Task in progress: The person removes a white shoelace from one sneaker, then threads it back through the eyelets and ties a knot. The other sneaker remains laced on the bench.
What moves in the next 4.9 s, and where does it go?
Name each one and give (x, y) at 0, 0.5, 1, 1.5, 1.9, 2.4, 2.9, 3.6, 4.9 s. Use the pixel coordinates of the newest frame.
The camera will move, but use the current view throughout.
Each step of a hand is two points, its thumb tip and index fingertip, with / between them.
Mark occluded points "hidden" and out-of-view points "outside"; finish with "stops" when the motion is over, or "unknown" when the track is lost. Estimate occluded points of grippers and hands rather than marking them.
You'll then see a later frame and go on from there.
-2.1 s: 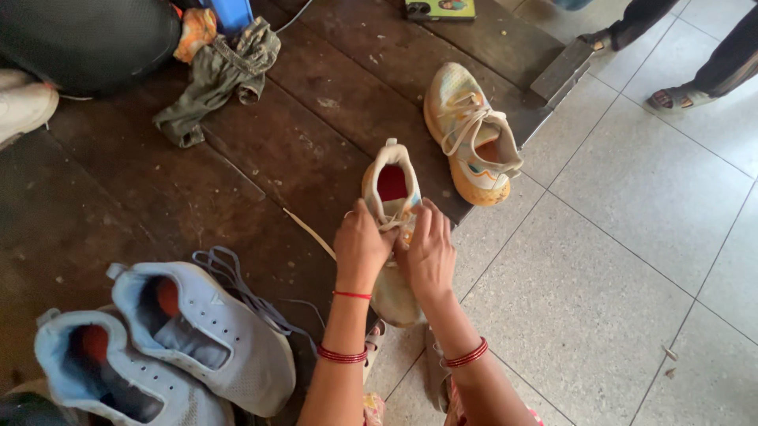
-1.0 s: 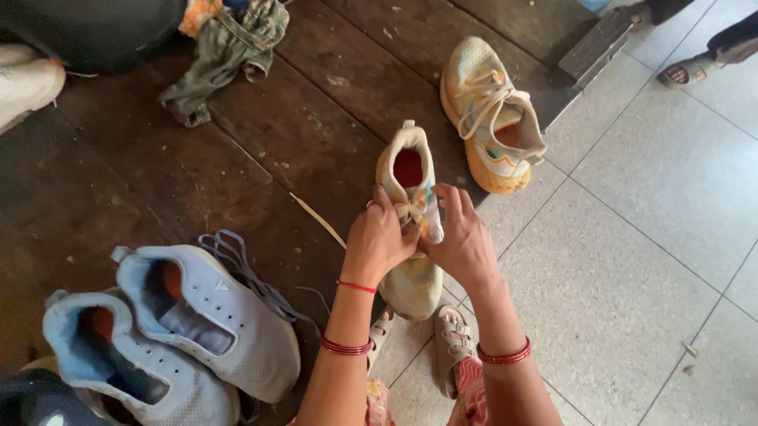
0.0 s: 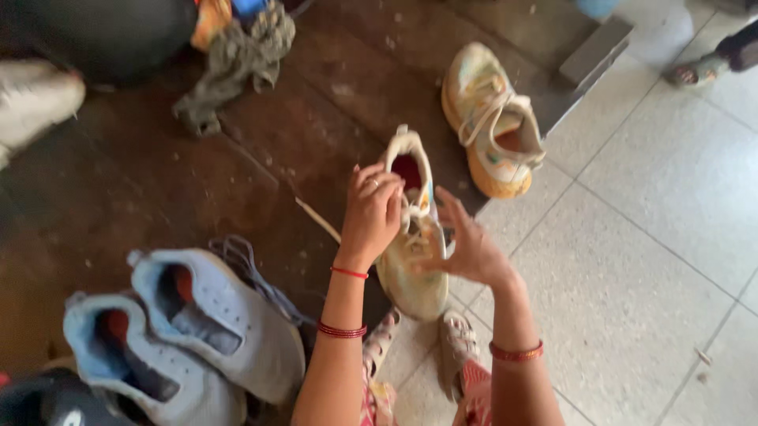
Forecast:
cream and orange sneaker with red insole: (412, 227) (410, 228) (403, 226) (406, 260) (400, 257) stops
white shoelace: (412, 215) (410, 224) (402, 222) (409, 242) (404, 234) (406, 231) (399, 244) (404, 239) (404, 232)
left hand: (402, 189)/(405, 178) (411, 194)/(407, 195) (407, 184)/(401, 190) (389, 254)/(374, 219) (361, 242)/(352, 241) (358, 229)/(354, 233) (395, 228)/(401, 221) (405, 246)/(401, 243) (399, 238)/(400, 226)
right hand: (416, 266)/(437, 188) (416, 275)/(439, 186) (422, 271)/(430, 216) (452, 219)/(449, 226) (453, 213)/(456, 216) (462, 231)/(462, 223) (417, 256)/(409, 247) (405, 229)/(403, 224) (408, 215)/(406, 207)

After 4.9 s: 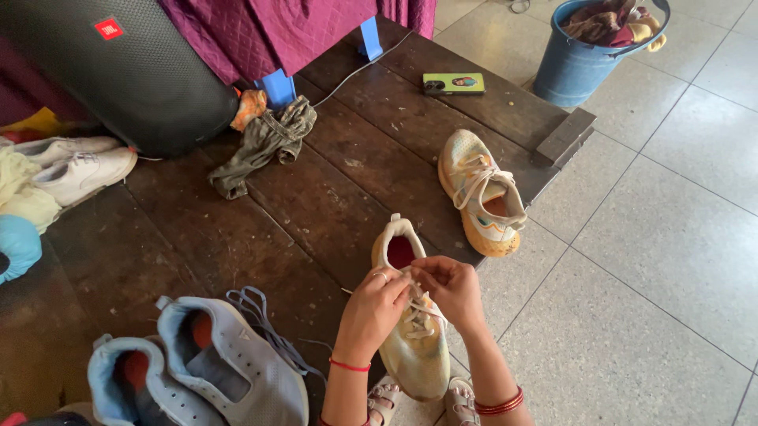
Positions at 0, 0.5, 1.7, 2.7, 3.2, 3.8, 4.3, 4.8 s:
left hand: (408, 290)/(409, 279) (405, 300)/(409, 301) (388, 288)/(397, 286) (389, 287)/(396, 290) (393, 292)/(399, 292) (384, 290)/(388, 292) (388, 288)/(384, 288) (399, 291)/(385, 292)
right hand: (417, 271)/(415, 264) (419, 294)/(413, 278) (420, 295)/(412, 281) (429, 272)/(435, 250) (441, 297)/(427, 293) (435, 282)/(435, 287) (449, 266)/(448, 270) (459, 260)/(452, 266)

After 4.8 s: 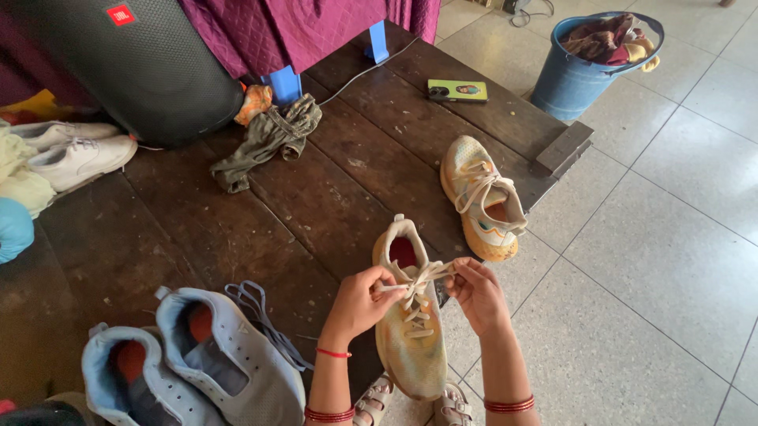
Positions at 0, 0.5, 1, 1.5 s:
left hand: (401, 290)/(387, 291) (363, 270)/(361, 279) (361, 258)/(362, 265) (426, 304)/(415, 274)
right hand: (459, 262)/(453, 268) (460, 261)/(457, 269) (468, 255)/(465, 264) (474, 272)/(479, 275)

